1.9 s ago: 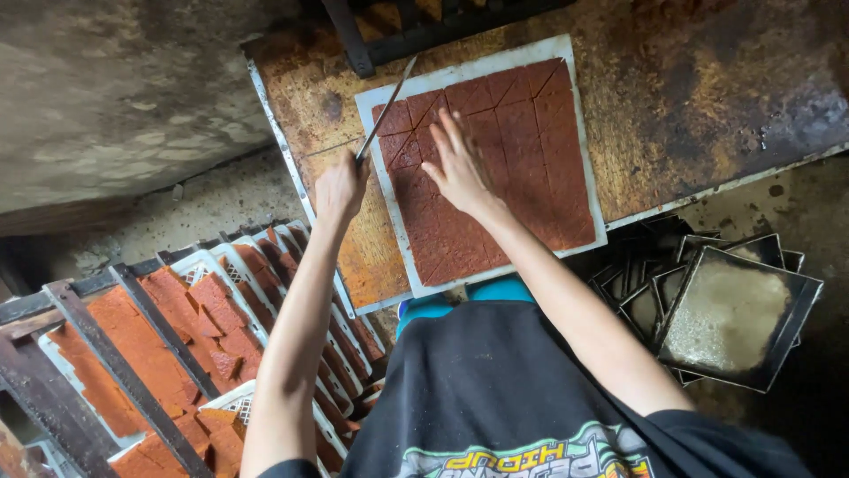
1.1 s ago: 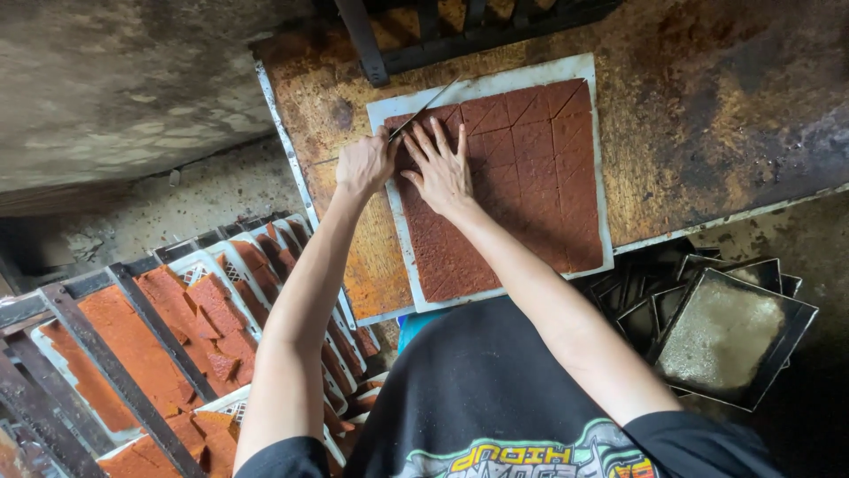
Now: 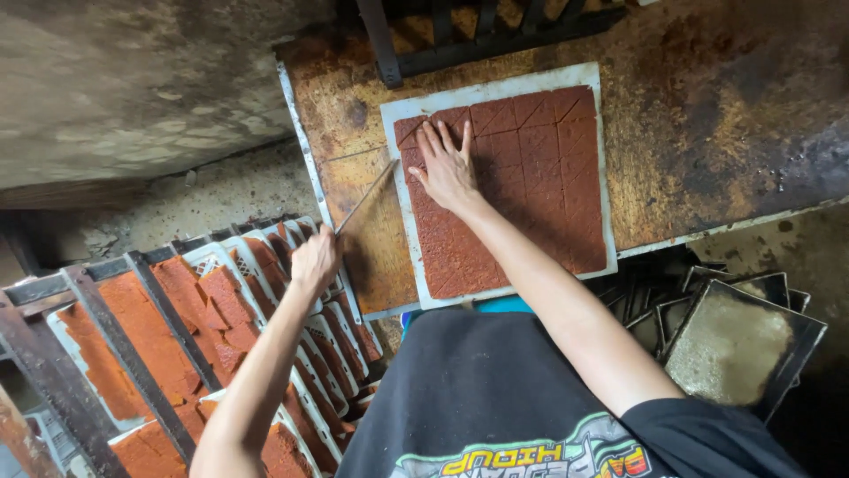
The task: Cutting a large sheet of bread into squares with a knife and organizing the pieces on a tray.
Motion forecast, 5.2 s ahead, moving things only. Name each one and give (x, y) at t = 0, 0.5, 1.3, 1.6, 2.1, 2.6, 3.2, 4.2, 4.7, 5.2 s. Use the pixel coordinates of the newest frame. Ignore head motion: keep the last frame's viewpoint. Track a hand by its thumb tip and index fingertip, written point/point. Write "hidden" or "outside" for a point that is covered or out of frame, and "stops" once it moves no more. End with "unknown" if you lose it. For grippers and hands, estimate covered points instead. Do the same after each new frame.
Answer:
black-handled knife: (352, 215) (365, 218) (411, 238) stops
white plastic mesh tray: hidden outside outside outside (774, 134) (479, 175) (488, 183) (498, 185) (502, 191) (509, 198)
left hand: (344, 236)/(330, 240) (386, 235)/(365, 234) (394, 277)/(391, 284) (403, 264)/(399, 270) (537, 207)/(475, 145) (414, 234)/(418, 232) (412, 241)/(411, 244) (410, 233)/(393, 242) (418, 177)/(390, 180) (408, 169)/(390, 173)
right hand: (407, 169)/(417, 133) (399, 144)/(403, 116) outside outside outside (587, 195)/(578, 184) (576, 217)/(578, 217) (593, 241)/(588, 243) (609, 242)/(605, 240) (588, 250)/(598, 231)

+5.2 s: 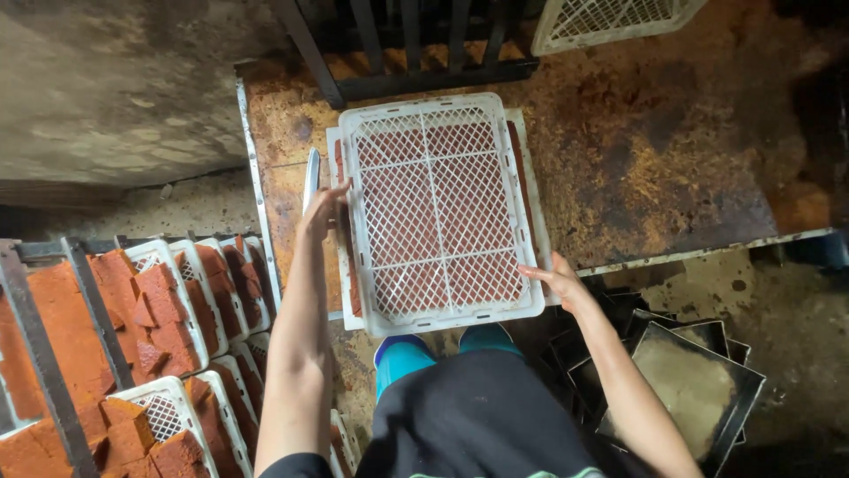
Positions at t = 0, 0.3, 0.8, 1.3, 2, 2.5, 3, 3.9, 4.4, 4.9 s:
white square cutting board: (439, 212) (441, 221) (409, 111) (445, 209) (443, 209) (435, 218) (434, 216) (467, 193) (646, 22) (623, 20)
white plastic mesh tray: (439, 212) (440, 218) (422, 120) (468, 315) (428, 211) stops
reddish-brown sliced bread sheet: (438, 216) (440, 223) (418, 117) hidden hidden hidden hidden (429, 208) stops
left hand: (354, 182)/(342, 188) (360, 185)/(332, 175) (310, 154)/(275, 128) (344, 273)/(350, 274) (387, 300)/(384, 316) (375, 305)/(369, 317) (370, 302)/(362, 316) (375, 274)/(368, 263) (353, 167)/(366, 174) (367, 114)/(343, 95)
right hand: (519, 274)/(535, 259) (526, 282)/(536, 268) (516, 188)/(537, 152) (549, 137)/(529, 127) (526, 233)/(541, 229) (524, 248)/(536, 239) (521, 270)/(528, 266) (535, 252)/(526, 232) (762, 13)/outside unknown

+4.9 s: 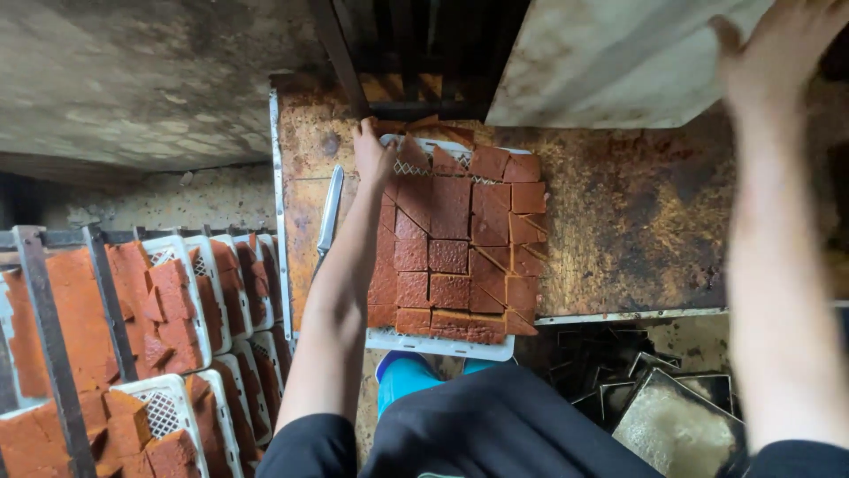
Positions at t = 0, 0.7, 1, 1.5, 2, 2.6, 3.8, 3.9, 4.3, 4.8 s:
white square cutting board: (661, 82) (616, 86) stops
left hand: (395, 139)/(374, 120) (425, 149)/(416, 128) (428, 147)/(423, 144) (376, 158)/(378, 151) (364, 153)/(360, 137) (360, 150)/(358, 145) (405, 190)/(380, 166) (389, 198)/(367, 174) (393, 285)/(365, 265) (387, 285)/(364, 264)

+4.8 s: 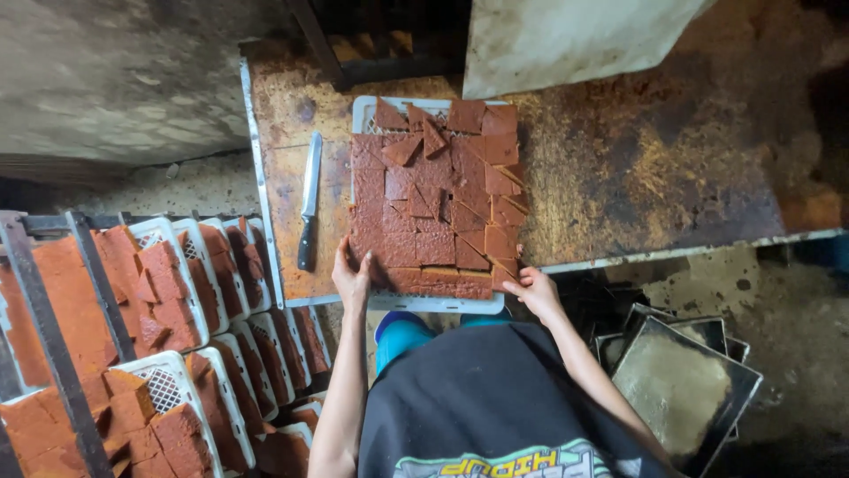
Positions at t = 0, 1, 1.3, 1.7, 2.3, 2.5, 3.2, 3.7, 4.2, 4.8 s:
left hand: (372, 254)/(347, 235) (362, 247)/(347, 235) (362, 248)/(347, 237) (362, 247)/(347, 235) (363, 248)/(347, 237) (364, 248)/(349, 237) (365, 244)/(350, 234) (364, 245)/(350, 236) (365, 241)/(347, 228) (389, 203)/(369, 175)
right hand: (505, 284)/(521, 272) (529, 222)/(541, 213) (503, 233)/(512, 231) (496, 224)/(510, 215) (497, 209)/(531, 182) (490, 201)/(530, 180) (452, 194)/(450, 177) (497, 127)/(512, 116) (471, 152)/(476, 133) (505, 201)/(518, 180)

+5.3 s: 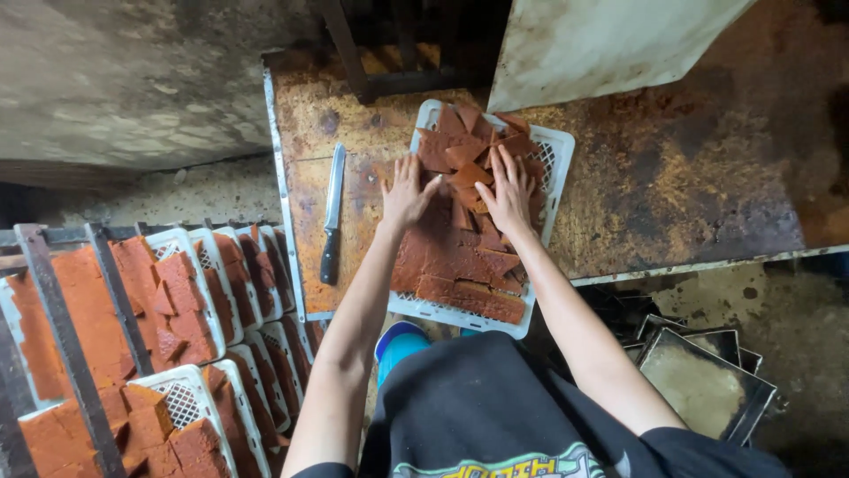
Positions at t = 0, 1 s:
left hand: (447, 175)/(418, 150) (375, 250)/(367, 264)
right hand: (478, 177)/(490, 145) (542, 256)/(533, 259)

